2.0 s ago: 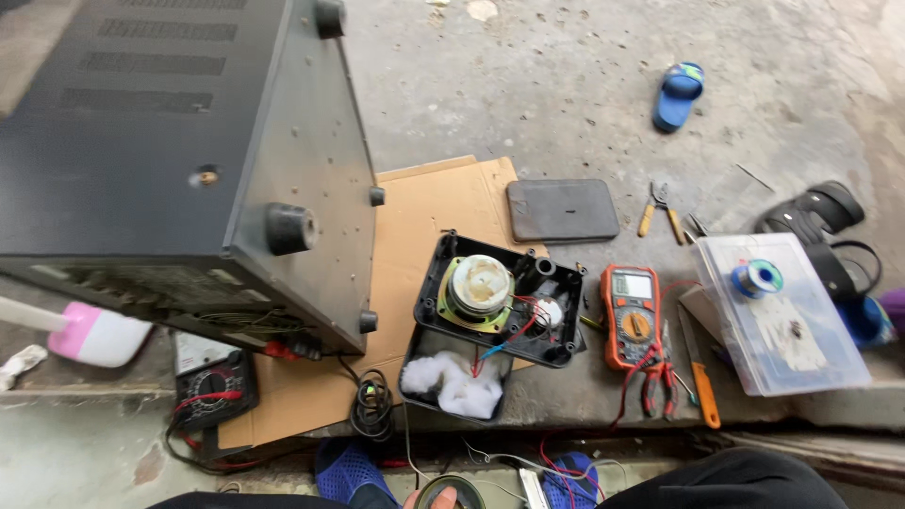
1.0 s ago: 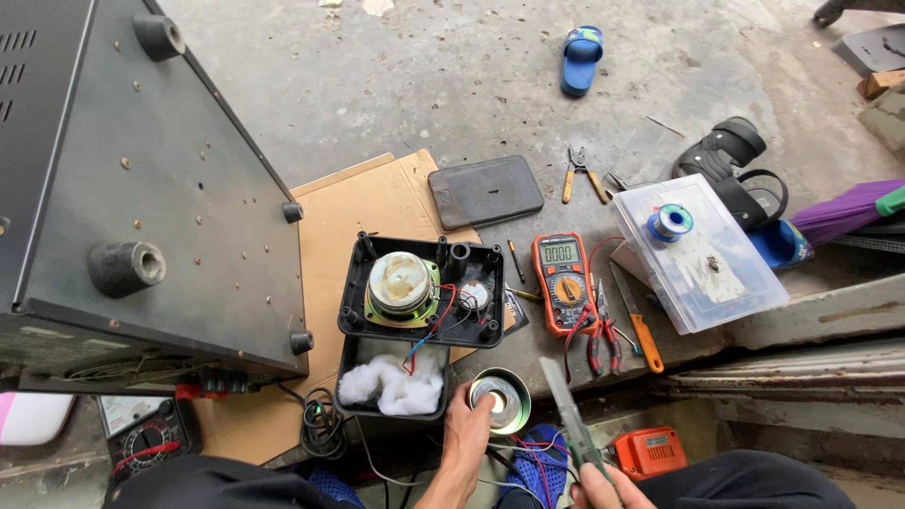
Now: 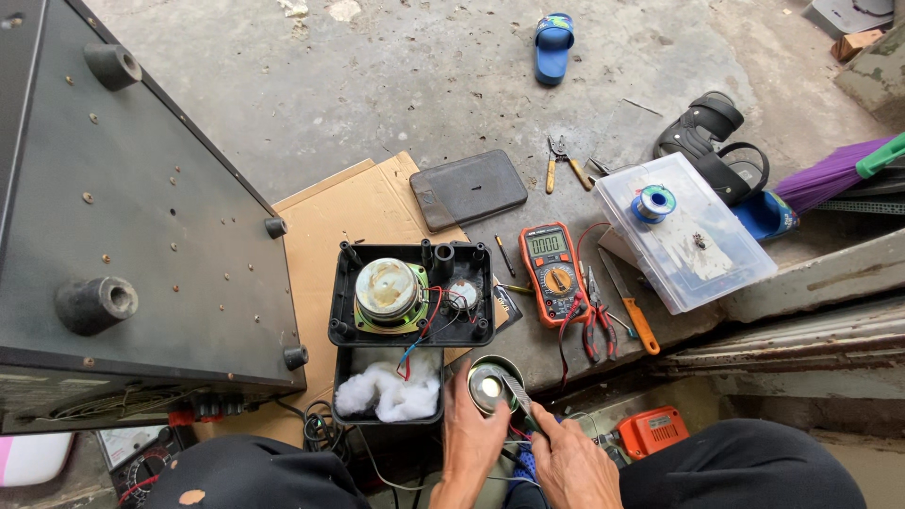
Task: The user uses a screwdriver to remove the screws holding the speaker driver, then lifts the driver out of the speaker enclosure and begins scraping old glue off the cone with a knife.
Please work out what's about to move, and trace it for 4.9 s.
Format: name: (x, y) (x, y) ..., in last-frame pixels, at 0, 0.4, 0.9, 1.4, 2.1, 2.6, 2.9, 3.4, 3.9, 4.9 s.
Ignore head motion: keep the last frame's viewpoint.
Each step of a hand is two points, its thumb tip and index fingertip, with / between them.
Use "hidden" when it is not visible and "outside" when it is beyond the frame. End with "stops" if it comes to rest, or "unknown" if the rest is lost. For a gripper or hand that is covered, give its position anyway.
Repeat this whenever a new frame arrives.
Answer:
green-handled utility knife: (529, 410) (519, 409) (515, 399) (512, 397) (507, 393) (507, 392) (507, 388) (502, 385) (514, 393) (508, 389)
left hand: (499, 400)/(467, 360) (513, 426)/(472, 358) (509, 416)/(478, 359) (510, 410)/(477, 358) (506, 405)/(473, 359) stops
right hand: (536, 433)/(532, 404) (524, 435)/(521, 408) (527, 421)/(521, 397) (517, 432)/(516, 402) (513, 428)/(511, 402) (519, 419)/(515, 396) (521, 416)/(516, 392) (513, 417)/(509, 390) (525, 428)/(522, 398) (513, 423)/(513, 398)

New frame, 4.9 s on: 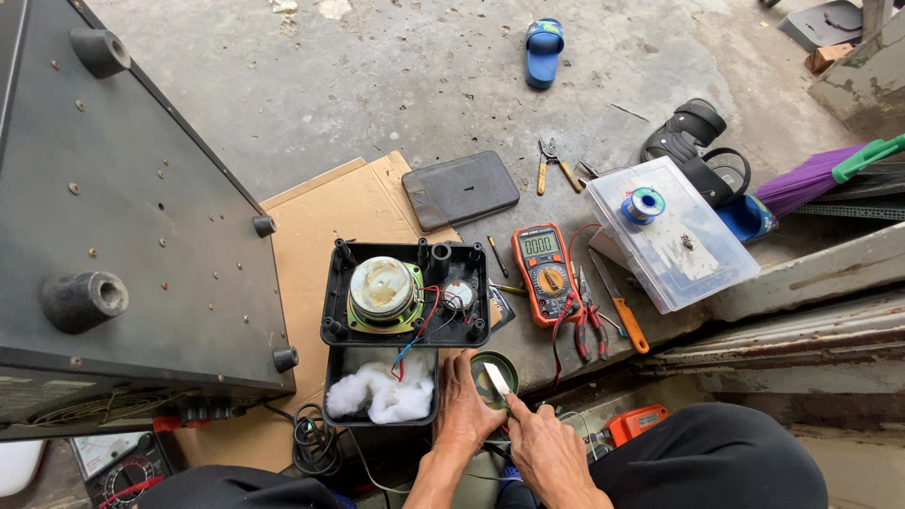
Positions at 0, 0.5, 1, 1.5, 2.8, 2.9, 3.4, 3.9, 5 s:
round metal speaker magnet cover: (491, 380) (489, 381) (492, 377) (494, 377) (499, 365) (495, 369) (491, 367) (489, 363) (502, 415)
green-handled utility knife: (503, 387) (502, 381) (512, 391) (510, 380) (587, 408) (574, 408) (552, 411) (556, 422) (549, 418)
left hand: (505, 400)/(477, 355) (509, 400)/(475, 355) (512, 397)/(478, 356) (512, 402)/(477, 355) (468, 350)/(518, 376) (463, 358)/(513, 383) (460, 364)/(490, 382) (487, 377)/(484, 367) (478, 386)/(491, 395)
right hand: (510, 421)/(508, 396) (510, 412)/(507, 384) (521, 419)/(518, 392) (519, 410)/(513, 381) (584, 411)/(587, 383) (572, 416)/(573, 385) (548, 410)/(550, 382) (552, 420)/(557, 401) (530, 409)/(530, 434)

